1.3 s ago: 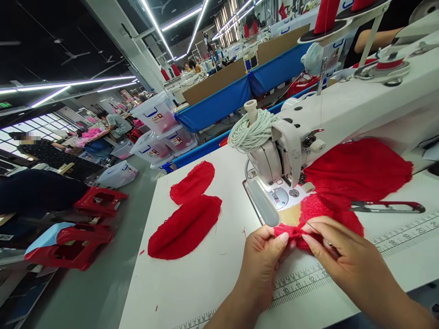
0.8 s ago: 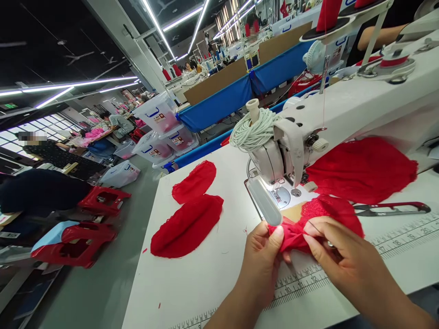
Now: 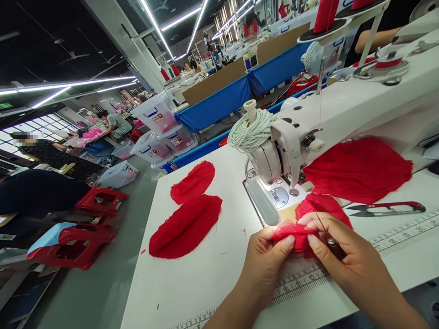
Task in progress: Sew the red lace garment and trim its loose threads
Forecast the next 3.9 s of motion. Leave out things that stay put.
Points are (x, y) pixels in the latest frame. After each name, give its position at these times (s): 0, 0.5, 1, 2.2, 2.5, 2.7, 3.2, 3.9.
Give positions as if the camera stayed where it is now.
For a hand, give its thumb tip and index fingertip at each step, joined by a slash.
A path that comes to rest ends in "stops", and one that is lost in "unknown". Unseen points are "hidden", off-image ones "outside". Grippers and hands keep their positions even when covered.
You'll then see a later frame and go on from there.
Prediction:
red lace garment piece: (310, 219) (316, 231) (317, 232) (315, 219) (310, 224) (307, 223) (310, 220) (311, 230)
dark-handled sewing awl: (331, 241) hidden hidden (338, 241) (322, 229) (317, 228) hidden hidden
left hand: (302, 239)/(302, 235) (290, 251)/(302, 252) (298, 248)/(278, 264) (309, 249)/(308, 251) (301, 239)/(305, 239) (292, 234)/(297, 235) (286, 228)/(293, 234) (281, 227)/(288, 235)
right hand: (310, 233)/(305, 236) (326, 263)/(321, 278) (321, 270)/(319, 282) (317, 234)/(306, 223) (306, 227)/(296, 217) (305, 222)/(296, 207) (313, 252)/(303, 240) (329, 226)/(315, 218)

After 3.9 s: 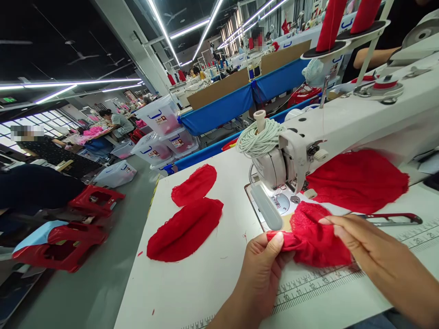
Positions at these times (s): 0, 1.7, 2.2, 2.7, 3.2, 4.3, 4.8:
red lace garment piece: (313, 236) (310, 228) (309, 228) (309, 228) (309, 228) (311, 233) (310, 233)
black and red thread snips: (387, 219) hidden (320, 266) (320, 265) (320, 266) (326, 270) (356, 247)
dark-handled sewing awl: hidden hidden (328, 256) (330, 256) (330, 257) (338, 259) (336, 257)
left hand: (284, 232)/(291, 240) (293, 239)/(293, 241) (295, 238)/(293, 242) (294, 239)/(294, 243) (293, 238)/(293, 242) (302, 246)/(301, 254) (296, 242)/(296, 246)

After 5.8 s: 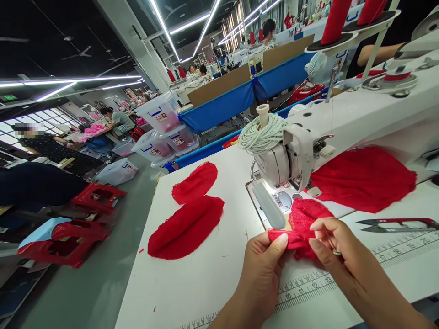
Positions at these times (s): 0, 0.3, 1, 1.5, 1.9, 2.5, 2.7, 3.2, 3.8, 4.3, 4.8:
dark-handled sewing awl: (336, 252) hidden hidden hidden hidden hidden hidden (316, 258) (326, 259) (337, 260) (351, 238)
left hand: (291, 232)/(299, 239) (295, 237)/(299, 242) (295, 239)/(295, 244) (294, 238)/(294, 245) (296, 239)/(297, 246) (295, 239)/(296, 251) (296, 241)/(297, 251) (298, 240)/(303, 253) (299, 242)/(301, 248) (302, 246)/(307, 251) (302, 246)/(304, 252)
right hand: (311, 235)/(308, 236) (320, 262)/(297, 242) (328, 266)/(295, 235) (326, 265)/(292, 237) (317, 262)/(293, 234) (315, 263)/(293, 237) (314, 264)/(294, 242) (310, 254)/(292, 238) (317, 265)/(299, 246) (308, 247)/(304, 248) (329, 234)/(330, 241)

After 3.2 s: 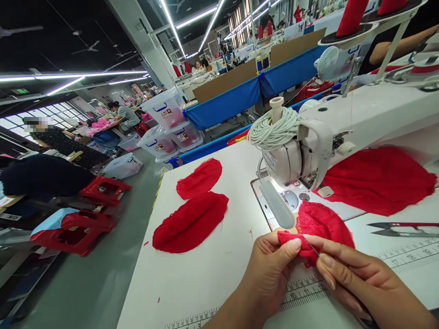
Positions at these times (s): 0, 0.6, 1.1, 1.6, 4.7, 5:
red lace garment piece: (320, 229) (319, 230) (312, 228) (316, 233) (326, 238) (317, 235)
dark-handled sewing awl: (324, 260) (336, 261) (349, 263) (364, 241) hidden (354, 256)
left hand: (308, 240)/(312, 253) (307, 242)/(309, 249) (311, 246)/(316, 252) (311, 247)/(313, 253) (313, 246)/(312, 248) (307, 239)/(307, 246)
right hand: (318, 255)/(298, 238) (326, 267)/(306, 246) (317, 247)/(312, 248) (340, 235)/(341, 243) (371, 242)/(354, 230) (310, 243)/(320, 257)

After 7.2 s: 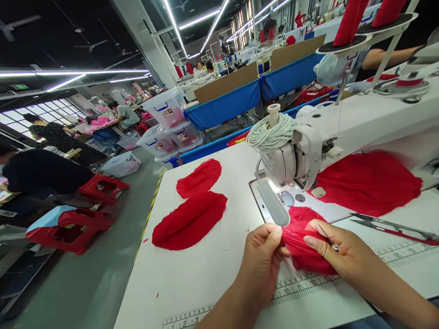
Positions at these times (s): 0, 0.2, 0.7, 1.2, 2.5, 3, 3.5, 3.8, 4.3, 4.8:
red lace garment piece: (306, 238) (310, 240) (313, 237) (318, 240) (311, 236) (311, 235) (312, 234) (311, 235) (311, 234) (310, 238)
dark-handled sewing awl: (335, 247) (331, 242) (356, 249) hidden hidden hidden hidden hidden (338, 267) (344, 265)
left hand: (287, 226)/(286, 241) (300, 234)/(296, 239) (291, 227)/(287, 237) (291, 227)/(283, 236) (295, 232)/(293, 236) (294, 232)/(295, 238) (295, 232)/(293, 237) (295, 233)/(295, 238) (297, 233)/(297, 242) (297, 233)/(294, 239)
right hand: (303, 231)/(320, 251) (304, 229)/(317, 250) (321, 228)/(315, 234) (358, 215)/(353, 196) (322, 258)/(295, 231) (317, 260)/(290, 232) unknown

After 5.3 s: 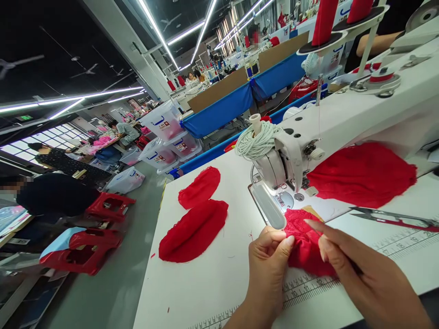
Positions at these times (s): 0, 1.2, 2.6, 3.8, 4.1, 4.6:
right hand: (323, 247)/(303, 225) (323, 242)/(301, 223) (326, 258)/(297, 231) (325, 259)/(295, 233) (319, 253)/(297, 229) (322, 260)/(296, 232)

